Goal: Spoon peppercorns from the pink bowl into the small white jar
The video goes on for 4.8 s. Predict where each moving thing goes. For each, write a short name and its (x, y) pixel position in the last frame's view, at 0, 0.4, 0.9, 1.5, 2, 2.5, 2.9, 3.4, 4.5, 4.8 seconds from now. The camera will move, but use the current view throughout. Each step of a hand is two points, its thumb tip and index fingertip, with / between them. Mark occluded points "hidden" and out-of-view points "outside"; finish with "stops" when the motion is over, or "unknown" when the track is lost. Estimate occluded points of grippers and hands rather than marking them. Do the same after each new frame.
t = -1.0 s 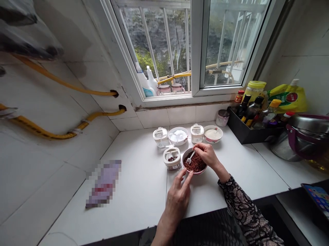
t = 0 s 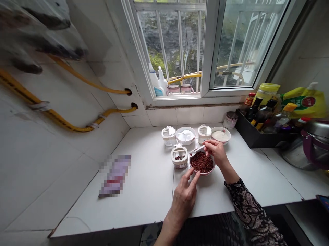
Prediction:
small white plastic spoon: (196, 151) (186, 152) (196, 156) (198, 153) (184, 149) (199, 152) (196, 159) (198, 157) (185, 152) (197, 151)
right hand: (202, 142)/(202, 144) (195, 149)/(192, 151) (201, 149)/(198, 153) (205, 145)/(204, 147) (193, 146)/(190, 146) (205, 143)/(203, 146) (201, 150)/(199, 154) (204, 148)/(202, 151) (193, 152)/(190, 152) (203, 144)/(201, 147)

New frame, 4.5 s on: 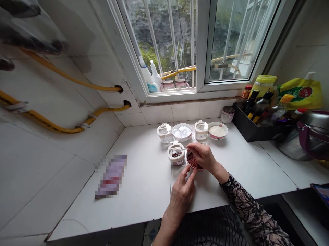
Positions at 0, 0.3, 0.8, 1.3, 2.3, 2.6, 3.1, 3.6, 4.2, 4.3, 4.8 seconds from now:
small white plastic spoon: (181, 149) (194, 147) (194, 151) (194, 154) (181, 151) (195, 147) (195, 152) (196, 151) (196, 151) (196, 151) (182, 149)
right hand: (190, 148)/(187, 149) (201, 140)/(199, 143) (199, 143)/(198, 147) (198, 146)/(197, 150) (189, 148)/(185, 150) (202, 139)/(200, 142) (199, 143)/(198, 148) (200, 143)/(199, 148) (201, 142)/(200, 146) (201, 141)/(201, 145) (189, 144)/(187, 146)

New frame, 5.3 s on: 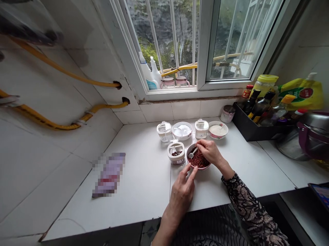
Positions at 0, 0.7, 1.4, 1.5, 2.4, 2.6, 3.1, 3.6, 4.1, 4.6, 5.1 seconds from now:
small white plastic spoon: (193, 153) (195, 150) (196, 151) (196, 151) (196, 154) (195, 155) (194, 154) (193, 154) (195, 152) (192, 147) (196, 148)
right hand: (198, 143)/(197, 148) (201, 141)/(200, 145) (201, 142)/(201, 146) (201, 141)/(201, 144) (200, 143)/(200, 148) (199, 145)/(198, 150) (199, 144)/(198, 149) (198, 145)/(197, 150) (200, 143)/(199, 147) (195, 138)/(195, 140) (201, 139)/(200, 144)

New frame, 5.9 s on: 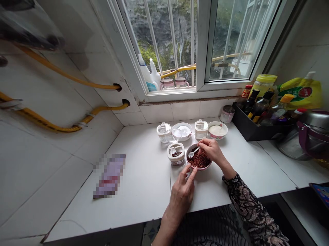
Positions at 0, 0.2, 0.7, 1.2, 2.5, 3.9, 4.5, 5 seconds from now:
small white plastic spoon: (194, 152) (193, 154) (195, 153) (195, 149) (195, 157) (180, 150) (195, 153) (195, 154)
right hand: (198, 144)/(197, 149) (197, 145)/(196, 150) (198, 145)/(197, 149) (200, 140)/(200, 144) (197, 145)/(197, 151) (187, 147)/(185, 148) (198, 144)/(198, 150) (198, 144)/(198, 150)

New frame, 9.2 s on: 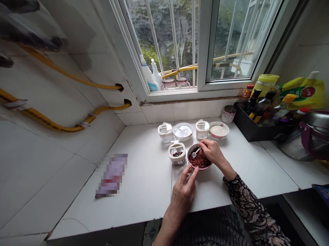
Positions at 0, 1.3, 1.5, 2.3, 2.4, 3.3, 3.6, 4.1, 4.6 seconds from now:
small white plastic spoon: (196, 152) (185, 146) (184, 148) (196, 153) (196, 152) (187, 146) (198, 155) stops
right hand: (199, 143)/(198, 150) (192, 142)/(189, 144) (192, 146)/(188, 148) (200, 143)/(199, 148) (201, 142)/(200, 147) (195, 143)/(191, 146) (200, 144)/(201, 150) stops

